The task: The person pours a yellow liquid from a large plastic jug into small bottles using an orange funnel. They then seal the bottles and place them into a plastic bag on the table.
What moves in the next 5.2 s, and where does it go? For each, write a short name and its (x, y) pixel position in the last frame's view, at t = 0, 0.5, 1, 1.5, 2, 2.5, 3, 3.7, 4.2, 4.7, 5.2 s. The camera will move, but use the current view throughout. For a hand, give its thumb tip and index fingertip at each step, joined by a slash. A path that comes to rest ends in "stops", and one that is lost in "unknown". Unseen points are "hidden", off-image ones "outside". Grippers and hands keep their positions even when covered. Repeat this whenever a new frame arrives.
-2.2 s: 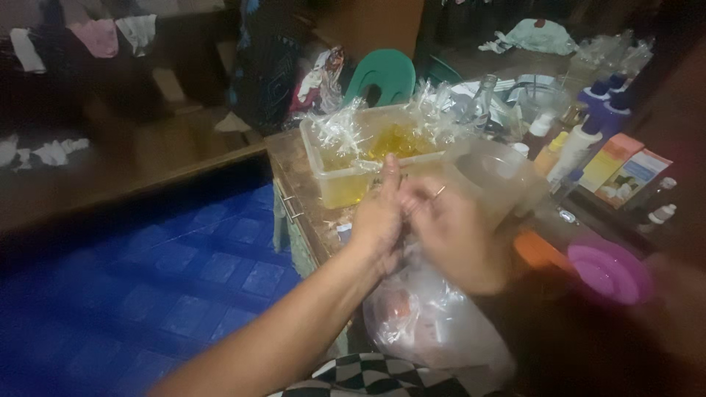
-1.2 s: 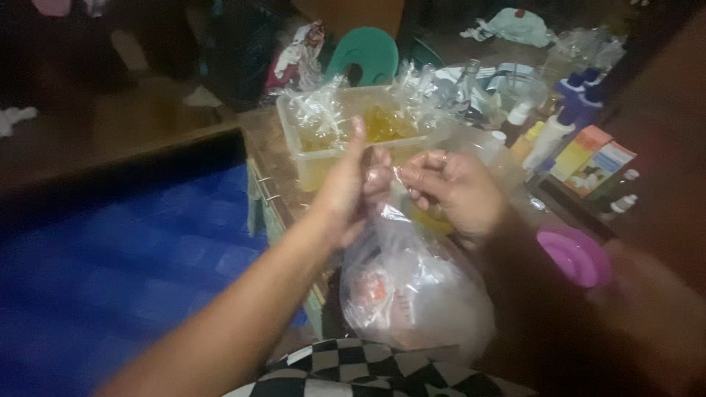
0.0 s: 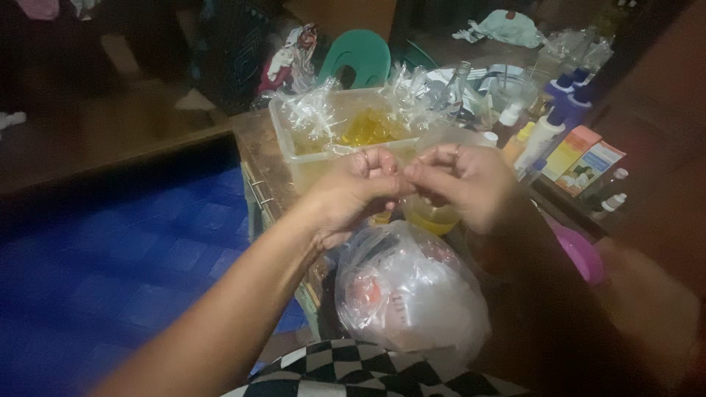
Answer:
small clear plastic bag: (402, 201) (408, 206) (419, 208) (416, 206) (401, 195) (404, 199) (406, 196) (406, 200) (405, 205) (402, 179) (407, 203)
left hand: (408, 183)/(392, 177) (405, 190)/(391, 175) (403, 172)/(402, 169) (401, 172)/(398, 171) (397, 161)/(399, 165) (398, 159)/(406, 166) (393, 161)/(403, 165) (397, 171)/(395, 165) (403, 172)/(398, 176) (381, 158)/(381, 157) (398, 169)/(392, 167)
right hand: (416, 171)/(408, 178) (416, 174)/(413, 182) (418, 160)/(413, 173) (420, 167)/(417, 167) (414, 172)/(405, 162) (405, 168)/(399, 167) (412, 173)/(408, 167) (415, 169)/(412, 171) (413, 182)/(411, 175) (427, 168)/(422, 168) (413, 173)/(412, 168)

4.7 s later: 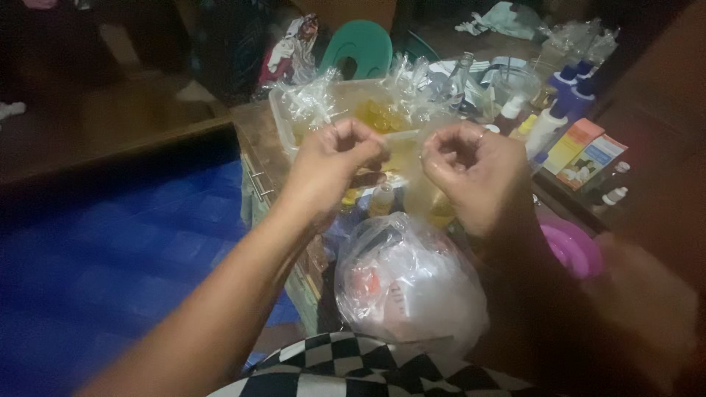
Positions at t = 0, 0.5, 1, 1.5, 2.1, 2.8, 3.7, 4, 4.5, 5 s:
small clear plastic bag: (404, 171) (409, 195) (408, 191) (409, 190) (411, 187) (407, 169) (385, 195) (387, 191) (392, 200) (396, 194)
left hand: (384, 149)/(383, 148) (401, 161)/(395, 158) (402, 163)/(396, 161) (403, 160)/(399, 158) (407, 158)/(408, 153) (386, 138)/(380, 139) (391, 165)/(388, 168) (386, 145)/(388, 144) (408, 176)/(405, 170) (405, 179)/(404, 176)
right hand: (430, 160)/(424, 159) (415, 165)/(415, 159) (418, 164)/(414, 160) (417, 163)/(417, 155) (420, 160)/(419, 159) (437, 149)/(437, 151) (399, 201)/(397, 198) (415, 182)/(408, 182) (422, 166)/(418, 138) (562, 170)/(563, 168)

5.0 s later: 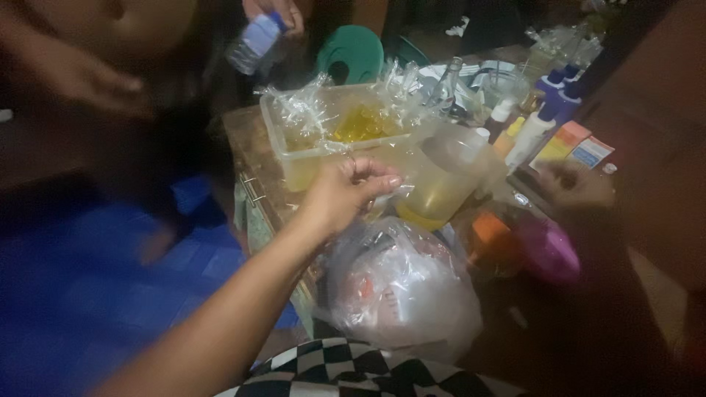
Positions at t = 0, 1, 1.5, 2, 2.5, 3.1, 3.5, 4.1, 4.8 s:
small clear plastic bag: (388, 198) (391, 200) (393, 200) (391, 205) (386, 209) (368, 213) (358, 197) (339, 221) (327, 240)
orange funnel: (493, 239) (511, 94) (484, 107) (503, 92) (472, 112) (388, 138) (358, 105) (330, 123) (331, 176)
small translucent white bottle: hidden hidden hidden hidden hidden hidden hidden (378, 208) (385, 167)
left hand: (396, 183)/(396, 180) (397, 186)/(399, 185) (401, 186)/(400, 188) (399, 188)/(402, 185) (403, 187)/(405, 185) (378, 187)/(383, 185) (362, 154)/(367, 153) (344, 167)/(342, 160) (331, 212)/(333, 200)
right hand: (551, 170)/(552, 168) (551, 126)/(551, 114) (522, 138)/(527, 136) (544, 121)/(546, 118) (516, 143)/(524, 136) (430, 148)/(432, 133) (357, 242)/(361, 197) (378, 221)/(383, 203) (375, 181)/(385, 160)

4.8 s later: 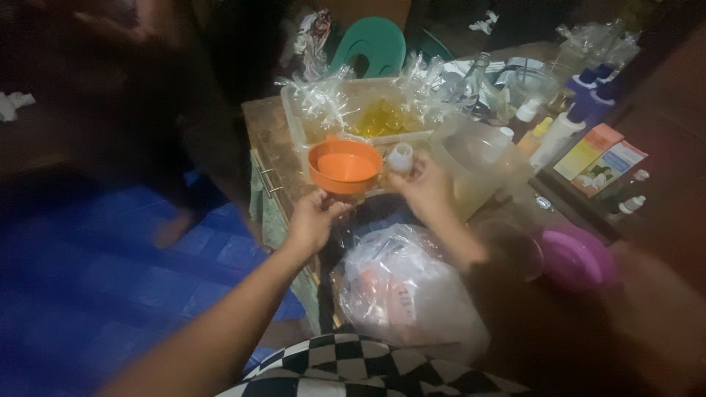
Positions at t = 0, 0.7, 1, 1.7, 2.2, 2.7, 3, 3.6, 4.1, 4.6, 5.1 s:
small clear plastic bag: (340, 234) (354, 223) (358, 214) (363, 212) (365, 210) (364, 213) stops
orange funnel: (345, 170) (370, 156) (381, 131) (385, 126) (387, 123) (392, 132) stops
small translucent white bottle: (402, 163) (407, 123) (418, 90) (428, 53) (422, 43) (417, 21) (416, 20) (421, 23) (419, 29) stops
left hand: (344, 207)/(347, 195) (360, 197)/(364, 190) (370, 179)/(374, 168) (375, 174)/(380, 158) (379, 175)/(384, 161) (380, 179)/(385, 165) stops
right hand: (391, 176)/(402, 156) (421, 138)/(407, 106) (429, 97)/(411, 81) (430, 63)/(409, 63) (430, 46)/(405, 50) (433, 15)/(404, 21) (423, 23)/(402, 23) (427, 24)/(402, 36) (431, 29)/(404, 43) (428, 33)/(408, 46) (423, 35)/(408, 48)

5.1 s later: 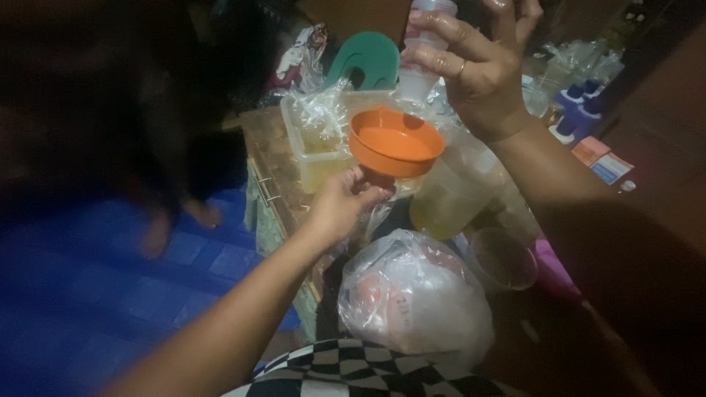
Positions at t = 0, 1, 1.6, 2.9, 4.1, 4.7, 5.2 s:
small clear plastic bag: (364, 224) (363, 225) (364, 220) (360, 221) (367, 213) (369, 205) (367, 201)
orange funnel: (395, 146) (394, 145) (390, 143) (397, 130) (559, 200) (529, 262) (529, 262)
small translucent white bottle: (425, 50) (428, 56) (424, 97) (391, 218) stops
left hand: (383, 193)/(388, 178) (382, 192)/(388, 182) (384, 188)/(385, 175) (377, 165)/(381, 168) (382, 168)/(384, 172) (394, 158)/(395, 157) (391, 153)/(387, 145)
right hand: (429, 54)/(414, 65) (430, 61)/(415, 70) (436, 107)/(409, 85) (435, 146)/(446, 122) (591, 209)/(616, 194) (429, 185)/(430, 169) (393, 168)/(392, 150)

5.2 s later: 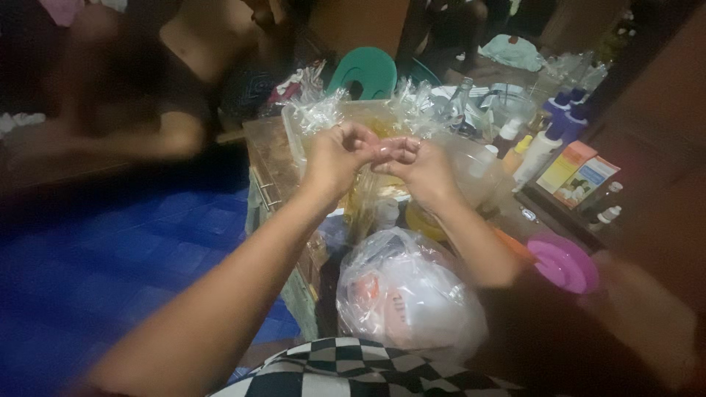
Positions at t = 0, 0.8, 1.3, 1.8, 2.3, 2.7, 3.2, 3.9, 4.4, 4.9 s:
small clear plastic bag: (360, 196) (358, 197) (351, 200) (354, 190) (345, 183) stops
left hand: (381, 148)/(377, 141) (370, 134)/(369, 134) (363, 145)/(356, 141) (364, 156)/(368, 175) (345, 160)/(351, 162) (340, 162)/(344, 173) (338, 148)/(335, 148) (338, 147)/(339, 144) (336, 139)/(331, 136) (340, 144)/(337, 144)
right hand: (384, 164)/(383, 147) (377, 155)/(383, 147) (363, 156)/(361, 147) (380, 126)/(379, 123) (361, 109)/(364, 107) (345, 118)/(351, 114) (341, 122)/(344, 121) (339, 126)/(338, 124) (341, 129)/(351, 127) (346, 126)/(347, 120)

